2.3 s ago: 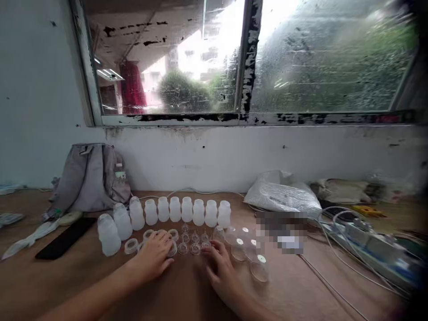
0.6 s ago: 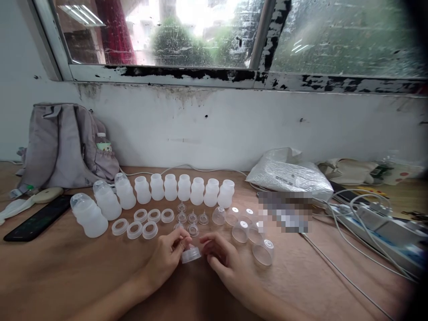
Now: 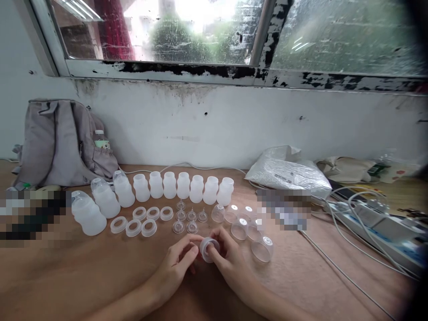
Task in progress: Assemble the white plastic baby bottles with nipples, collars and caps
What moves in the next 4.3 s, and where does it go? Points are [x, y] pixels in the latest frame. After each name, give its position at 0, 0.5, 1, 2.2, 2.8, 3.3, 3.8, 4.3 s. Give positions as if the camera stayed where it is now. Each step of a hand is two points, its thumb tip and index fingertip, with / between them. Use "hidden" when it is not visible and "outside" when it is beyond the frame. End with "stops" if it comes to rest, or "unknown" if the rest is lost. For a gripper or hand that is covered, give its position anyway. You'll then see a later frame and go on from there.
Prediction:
white plastic baby bottle: [141, 188] [141, 188] [142, 186] [186, 246] stops
white screw collar ring: [209, 250] [211, 253] [214, 242] [205, 237] [203, 235] [204, 240] stops
clear silicone nipple: [207, 249] [207, 252] [216, 237] [211, 234] [210, 233] [212, 240] [209, 237] [210, 240]
left hand: [200, 246]/[208, 243] [204, 272]/[213, 247] [147, 188]/[140, 173] [187, 255]/[189, 226] [184, 249]/[187, 227] [183, 250]/[190, 230] [182, 249]/[189, 228] [183, 253]/[190, 230]
right hand: [208, 242]/[211, 246] [211, 248]/[212, 245] [216, 245]/[203, 228] [213, 237]/[208, 227] [213, 234]/[211, 230] [211, 232]/[217, 244] [215, 235]/[214, 241] [214, 236]/[212, 238]

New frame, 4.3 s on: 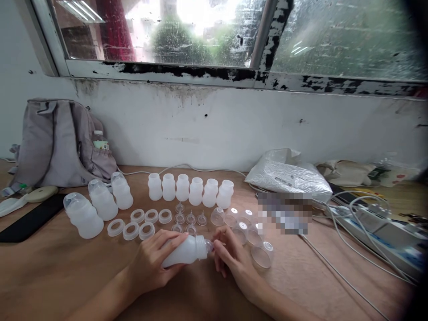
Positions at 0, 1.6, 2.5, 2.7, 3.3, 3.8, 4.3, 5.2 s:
white plastic baby bottle: [181, 251] [177, 248] [176, 248] [176, 248] [174, 253] [174, 257] [175, 257] [198, 264]
white screw collar ring: [201, 247] [194, 238] [193, 238] [193, 238] [192, 243] [192, 245] [193, 243] [199, 243]
clear silicone nipple: [209, 246] [202, 232] [201, 232] [201, 233] [199, 237] [200, 239] [201, 235] [199, 233]
clear dome bottle cap: [217, 217] [216, 216] [203, 231] [202, 233] [201, 237] [201, 239] [201, 236] [199, 234]
left hand: [181, 259]/[189, 235] [182, 258]/[183, 233] [179, 256]/[181, 229] [181, 258]/[182, 228] [177, 262]/[181, 233] [178, 267]/[182, 238] [181, 263]/[183, 237] [188, 245]/[189, 224]
right hand: [213, 242]/[211, 243] [221, 218]/[215, 209] [212, 232]/[214, 225] [211, 236]/[212, 227] [207, 245]/[211, 234] [205, 250]/[211, 237] [205, 243]/[208, 233] [203, 242]/[204, 228]

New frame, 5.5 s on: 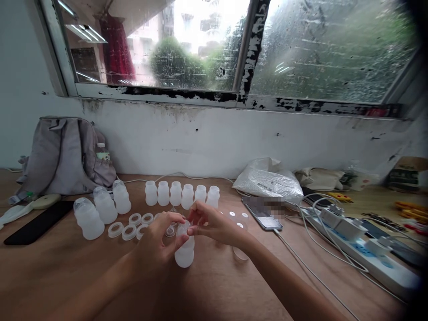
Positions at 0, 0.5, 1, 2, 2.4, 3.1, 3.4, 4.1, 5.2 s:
white plastic baby bottle: [184, 250] [145, 196] [136, 193] stops
white screw collar ring: [184, 234] [143, 180] [135, 183] stops
white screw collar ring: [142, 232] [142, 232] [142, 232] [142, 232] [145, 232] [175, 243] [176, 244] [177, 245] [186, 238]
clear silicone nipple: [184, 226] [142, 174] hidden hidden [135, 179] stops
clear silicone nipple: hidden [183, 231] [183, 231] [183, 231] [182, 231] [176, 240] [177, 241] [175, 240] [183, 238]
clear dome bottle cap: [184, 226] [142, 174] [135, 178] stops
left hand: [186, 235]/[187, 225] [147, 172]/[146, 171] [138, 179]/[137, 177] [140, 178]/[143, 167] [149, 233]/[145, 231] [179, 250]/[179, 239] [181, 254]/[183, 235] [176, 235]/[177, 240] [174, 262]/[186, 235]
right hand: [188, 232]/[191, 221] [183, 221]/[186, 226] [175, 251]/[179, 257] [186, 232]/[188, 229] [188, 234]/[187, 232] [189, 236]/[182, 233] [189, 236]/[182, 234] [183, 248]/[178, 243] [189, 236]/[187, 232]

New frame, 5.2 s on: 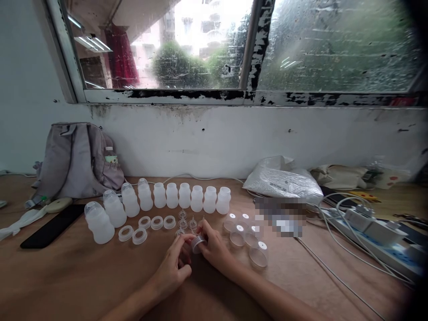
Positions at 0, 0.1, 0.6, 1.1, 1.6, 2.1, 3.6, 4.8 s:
white plastic baby bottle: [160, 195] [160, 195] [160, 196] [180, 246] [181, 240] [181, 243] [180, 244] [180, 248]
white screw collar ring: [197, 243] [198, 241] [201, 233] [197, 225] [196, 225] [197, 231] [194, 228] [196, 234]
clear silicone nipple: [195, 243] [196, 240] [201, 229] [200, 222] [201, 218] [204, 226] [201, 221] [203, 226]
clear dome bottle cap: [230, 223] [230, 223] [230, 223] [230, 223] [230, 223] [230, 223] [230, 223] [203, 226]
left hand: [186, 269]/[197, 240] [183, 250]/[193, 231] [164, 194]/[162, 191] [187, 245]/[181, 224] [187, 247]/[181, 230] [187, 249]/[185, 233] [185, 242]/[184, 236] [187, 246]/[186, 238]
right hand: [200, 241]/[198, 237] [202, 240]/[197, 232] [204, 233]/[196, 230] [205, 224]/[198, 214] [202, 220]/[200, 215] [206, 223]/[207, 227] [230, 209]/[228, 208] [209, 217]/[209, 226]

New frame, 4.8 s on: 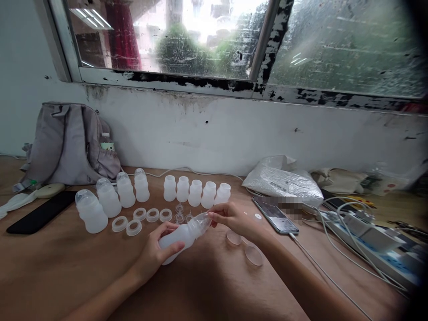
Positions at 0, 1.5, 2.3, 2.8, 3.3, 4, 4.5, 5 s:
white plastic baby bottle: [176, 243] [181, 246] [180, 259] [165, 208] [157, 188] stops
white screw collar ring: [194, 229] [183, 231] [186, 230] [162, 188] [155, 176] stops
white screw collar ring: [152, 215] [152, 215] [152, 215] [152, 215] [152, 215] [152, 215] [155, 216] [168, 227]
clear silicone nipple: [202, 222] [184, 222] [187, 222] [161, 178] [158, 175] [155, 171] stops
clear silicone nipple: hidden hidden hidden [177, 230] [177, 230] [177, 230] [177, 232] [179, 250]
clear dome bottle cap: [202, 222] [184, 224] [186, 223] [161, 179] [155, 171] stops
left hand: [183, 242]/[182, 233] [189, 257]/[186, 228] [187, 229]/[194, 215] [167, 180]/[167, 175] [159, 173]/[159, 170] [160, 216]/[156, 215] [162, 220]/[158, 215] [169, 233]/[169, 219]
right hand: [209, 213]/[207, 222] [194, 231]/[188, 218] [196, 231]/[193, 227] [197, 233]/[192, 229] [196, 234]/[191, 230] [198, 236]/[190, 234] [181, 250]/[173, 234] [196, 251]/[185, 261]

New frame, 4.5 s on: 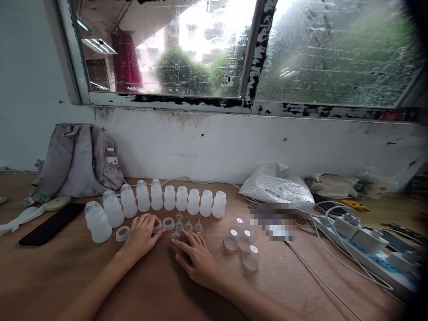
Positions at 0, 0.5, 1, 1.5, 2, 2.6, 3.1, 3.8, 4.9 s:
white plastic baby bottle: [169, 198] [169, 198] [169, 198] [169, 198] [169, 198] [169, 198] [169, 198] [171, 204] [176, 240]
white screw collar ring: [156, 225] [168, 234] [179, 253] [179, 255] [182, 250] [187, 250] [192, 246] [196, 239] [188, 232]
clear silicone nipple: [176, 238] [178, 255] [179, 251] [178, 252] [180, 245] [184, 248] [190, 242] [196, 235] [194, 228]
left hand: [162, 229]/[159, 224] [169, 239]/[168, 227] [182, 264]/[184, 245] [180, 258]/[185, 251] [178, 243]/[182, 241] [179, 260]/[185, 249] [176, 242]/[183, 233] [172, 202]/[172, 199] [173, 247]/[177, 231]
right hand: [180, 256]/[173, 241] [194, 257]/[184, 266] [199, 246]/[191, 251] [199, 248]/[191, 252] [191, 251]/[188, 249] [193, 248]/[190, 244] [196, 245]/[189, 235] [200, 242]/[190, 230] [196, 231]/[195, 228]

